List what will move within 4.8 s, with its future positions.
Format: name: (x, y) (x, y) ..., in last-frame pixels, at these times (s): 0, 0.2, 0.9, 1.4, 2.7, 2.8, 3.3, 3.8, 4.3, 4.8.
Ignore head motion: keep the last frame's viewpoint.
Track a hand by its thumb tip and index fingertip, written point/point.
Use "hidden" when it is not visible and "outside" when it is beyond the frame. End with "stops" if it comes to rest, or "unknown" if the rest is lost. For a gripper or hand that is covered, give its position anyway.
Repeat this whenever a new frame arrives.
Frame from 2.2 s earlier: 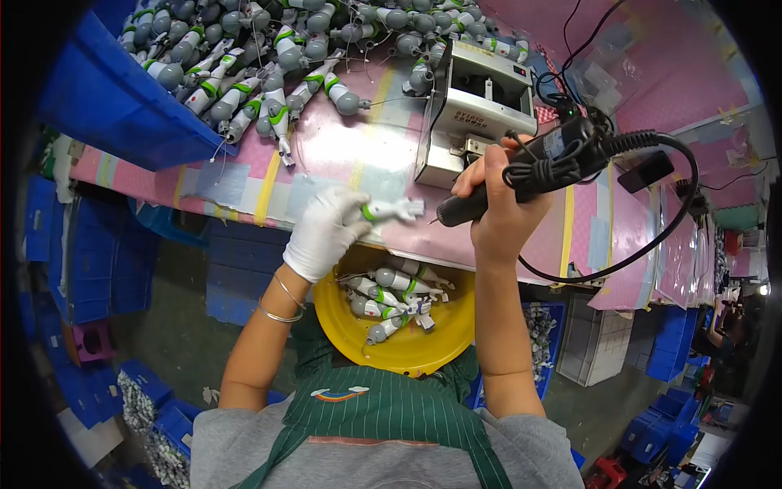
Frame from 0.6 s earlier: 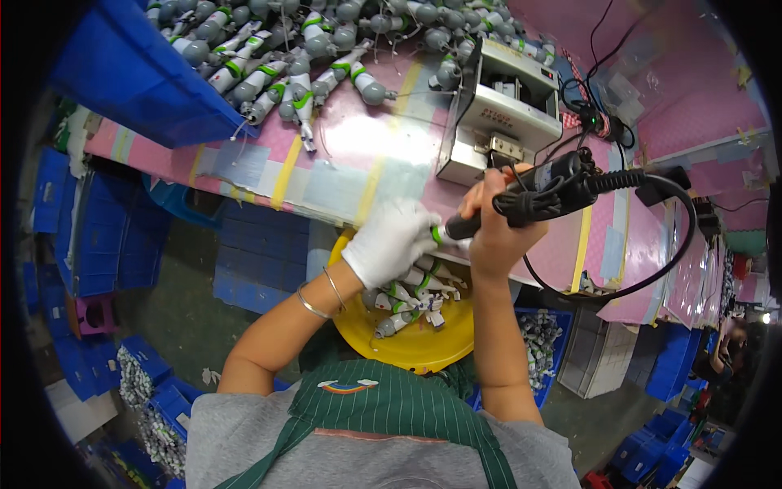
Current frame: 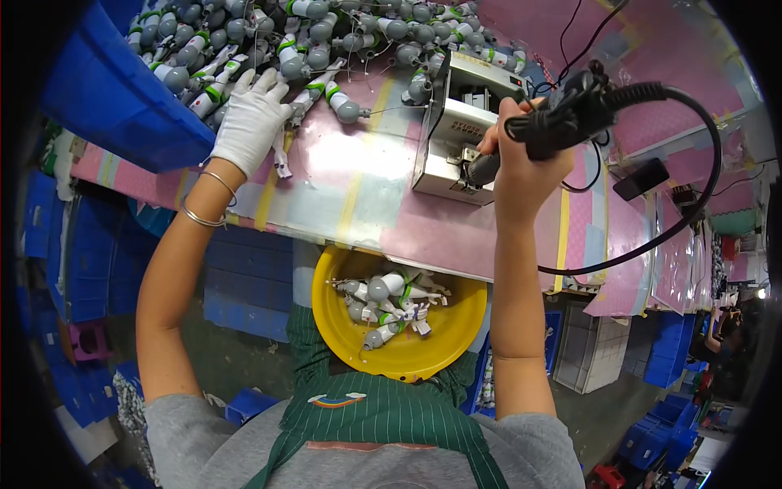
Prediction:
black electric screwdriver: (550, 128) (557, 132) (564, 176) (533, 191) (433, 147) (423, 139) (578, 144) (548, 152) (527, 193) (508, 203)
white and green toy arm: (276, 132) (274, 144) (320, 148) (418, 233) hidden hidden hidden hidden hidden hidden
white and green toy arm: hidden hidden hidden (358, 161) hidden hidden (355, 173) (367, 211) (415, 234) (419, 236)
left hand: (278, 115)/(281, 109) (283, 124)/(287, 120) (323, 141)/(329, 137) (416, 246)/(414, 226) (392, 229)/(386, 212) (382, 250)/(393, 223) (367, 210)/(358, 174) (362, 225)/(358, 199) (409, 250)/(410, 224) (414, 248)/(416, 225)
right hand: (504, 106)/(520, 108) (514, 105)/(526, 107) (538, 150)/(544, 139) (494, 172)/(508, 158) (412, 165)/(440, 156) (404, 165)/(436, 129) (533, 116)/(551, 115) (506, 133)/(519, 124) (484, 178)/(505, 155) (447, 196)/(471, 182)

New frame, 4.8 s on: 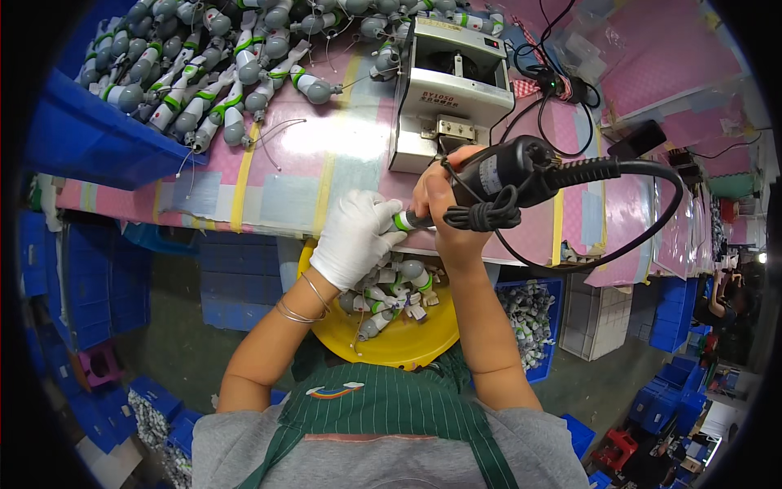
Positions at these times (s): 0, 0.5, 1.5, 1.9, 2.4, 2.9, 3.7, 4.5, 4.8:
black electric screwdriver: (495, 180) (492, 191) (538, 96) (534, 133) (502, 177) (494, 189) (585, 155) (519, 155) (504, 164)
white and green toy arm: (401, 221) (403, 221) (390, 296) stops
white and green toy arm: (307, 82) (307, 82) (286, 111) (368, 222) (400, 225) (400, 224) (365, 324) stops
white and green toy arm: (274, 79) (274, 79) (274, 79) (274, 79) (274, 79) (274, 79) (274, 79) (398, 227) (402, 225)
left hand: (399, 233)/(399, 208) (399, 234)/(398, 209) (313, 110)/(304, 101) (351, 231)/(366, 209) (384, 236)/(392, 211) (388, 235)/(391, 212) (349, 226)/(356, 202) (399, 237)/(398, 218) (403, 235)/(398, 217)
right hand: (425, 177)/(451, 159) (436, 176)/(456, 165) (487, 72)/(505, 75) (486, 114)/(493, 107) (444, 170)/(464, 152) (438, 181)/(459, 165) (541, 113)/(558, 106) (467, 140)/(485, 120) (445, 159)/(468, 134)

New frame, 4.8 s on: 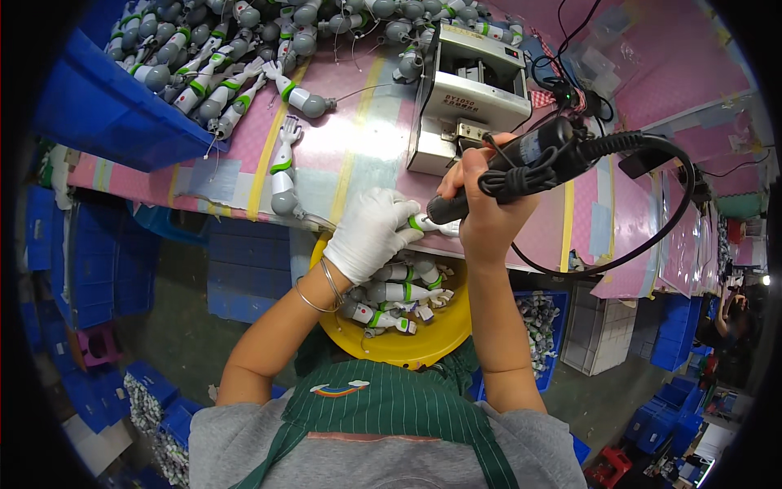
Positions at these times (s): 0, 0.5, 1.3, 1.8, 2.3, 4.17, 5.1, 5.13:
black electric screwdriver: (519, 167) (506, 190) (561, 177) (553, 98) (522, 163) (559, 95) (510, 191) (509, 188)
white and green toy arm: (417, 222) (417, 223) (409, 273) (409, 273) (409, 273) hidden hidden hidden
white and green toy arm: (282, 172) (282, 172) (282, 172) (373, 227) (419, 223) (391, 285) stops
white and green toy arm: (295, 94) (295, 94) (295, 94) (295, 94) (295, 94) (310, 138) (418, 219) (418, 219)
left hand: (416, 234)/(413, 216) (411, 232)/(412, 217) (398, 259)/(398, 226) (366, 241)/(372, 210) (413, 233)/(416, 212) (317, 156)/(316, 133) (414, 228)/(414, 207) (414, 229)/(414, 207)
right hand: (464, 159)/(487, 137) (454, 177)/(473, 162) (503, 149)/(530, 127) (500, 75)/(515, 77) (469, 156)/(493, 135) (508, 74)/(520, 79) (464, 174)/(481, 167) (463, 173)/(480, 166)

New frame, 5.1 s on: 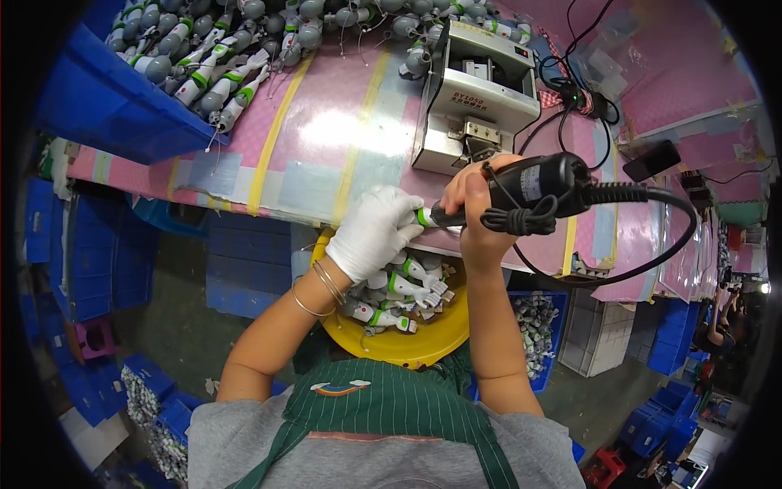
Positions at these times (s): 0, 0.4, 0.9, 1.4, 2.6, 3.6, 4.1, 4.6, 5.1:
black electric screwdriver: (516, 189) (511, 195) (517, 178) (565, 111) (542, 179) (512, 194) (553, 181) (572, 123) (576, 147)
white and green toy arm: (422, 218) (424, 218) (418, 235) (389, 281) (389, 281) (389, 281) hidden hidden hidden
white and green toy arm: (418, 56) (418, 56) (418, 56) (418, 56) (414, 223) (418, 221) (394, 268) (399, 272) (399, 272)
white and green toy arm: hidden hidden hidden hidden (405, 67) (405, 67) (405, 67) (407, 56) (307, 92)
left hand: (418, 227)/(418, 205) (418, 229)/(420, 207) (411, 247)/(413, 227) (409, 50)/(392, 45) (406, 239)/(411, 210) (410, 237)/(415, 210) (405, 267)/(407, 237) (412, 65)/(412, 59) (326, 87)/(323, 76)
right hand: (470, 173)/(487, 166) (464, 177)/(481, 172) (476, 163)/(496, 149) (521, 83)/(537, 85) (499, 159)/(515, 140) (458, 177)/(478, 166) (506, 156)/(522, 142) (521, 93)/(538, 91) (535, 120)/(543, 111)

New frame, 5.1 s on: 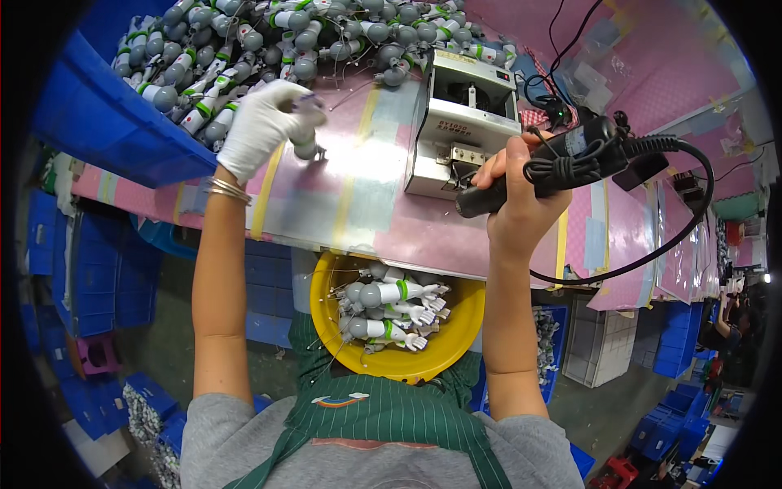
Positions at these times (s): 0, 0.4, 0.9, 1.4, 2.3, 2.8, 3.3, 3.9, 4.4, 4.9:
black electric screwdriver: (552, 165) (552, 186) (520, 195) (505, 205) (569, 145) (554, 157) (577, 200) (559, 201) (549, 206) (518, 200)
white and green toy arm: (303, 127) (404, 225) (418, 238) (417, 237) (389, 323) (387, 344) stops
white and green toy arm: hidden hidden hidden hidden hidden hidden hidden (342, 153) (369, 236) (418, 242)
white and green toy arm: hidden hidden hidden hidden hidden hidden (387, 71) (352, 105) stops
left hand: (320, 120)/(318, 109) (401, 243)/(410, 221) (400, 251)/(408, 228) (405, 251)/(407, 232) (389, 329)/(399, 309) (405, 61)/(414, 27) (370, 62)/(372, 57) (317, 167)/(322, 152) (361, 247)/(368, 222) (412, 254)/(411, 233)
right hand: (512, 143)/(520, 134) (521, 165)/(528, 154) (477, 183)/(496, 164) (459, 196)/(476, 183) (534, 116)/(544, 114) (521, 129)/(529, 121) (556, 171)/(561, 156) (537, 179)/(541, 163) (521, 185)/(528, 167) (468, 191)/(494, 171)

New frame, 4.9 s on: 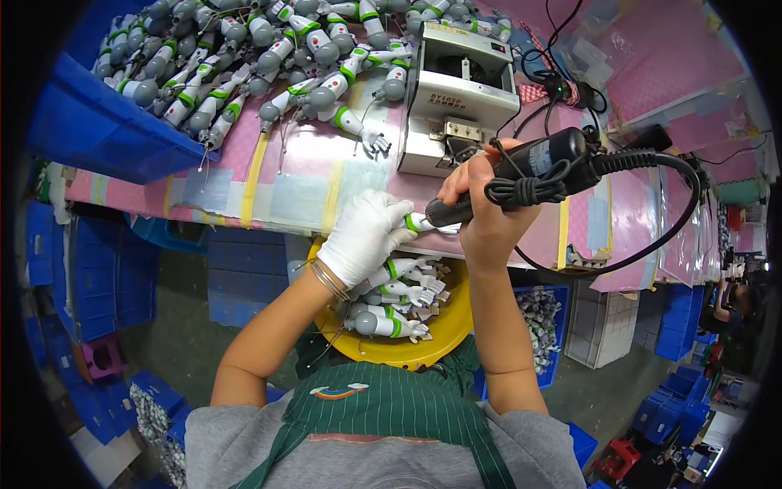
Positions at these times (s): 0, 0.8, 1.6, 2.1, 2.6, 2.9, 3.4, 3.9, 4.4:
black electric screwdriver: (519, 175) (501, 193) (566, 107) (545, 123) (508, 160) (499, 178) (493, 182) (576, 155) (539, 92)
white and green toy arm: (413, 222) (410, 219) (372, 273) stops
white and green toy arm: (348, 121) (348, 121) (348, 121) (343, 174) (408, 220) (410, 220) (409, 220) (392, 305) (404, 302)
white and green toy arm: (341, 81) (341, 81) (341, 81) (341, 81) (341, 81) (341, 81) (341, 81) (341, 81) (367, 83)
left hand: (409, 234)/(406, 213) (409, 233)/(409, 211) (367, 217)/(372, 201) (351, 179)/(350, 168) (407, 233)/(403, 213) (407, 232)/(403, 213) (407, 232)/(404, 212) (391, 294)/(398, 262) (368, 91)/(360, 80)
right hand: (465, 166)/(492, 144) (451, 174)/(468, 165) (524, 78)/(536, 75) (498, 102)/(507, 95) (458, 152)/(480, 129) (445, 169)/(464, 156) (443, 171)/(459, 161) (534, 123)/(546, 109) (486, 77)/(503, 76)

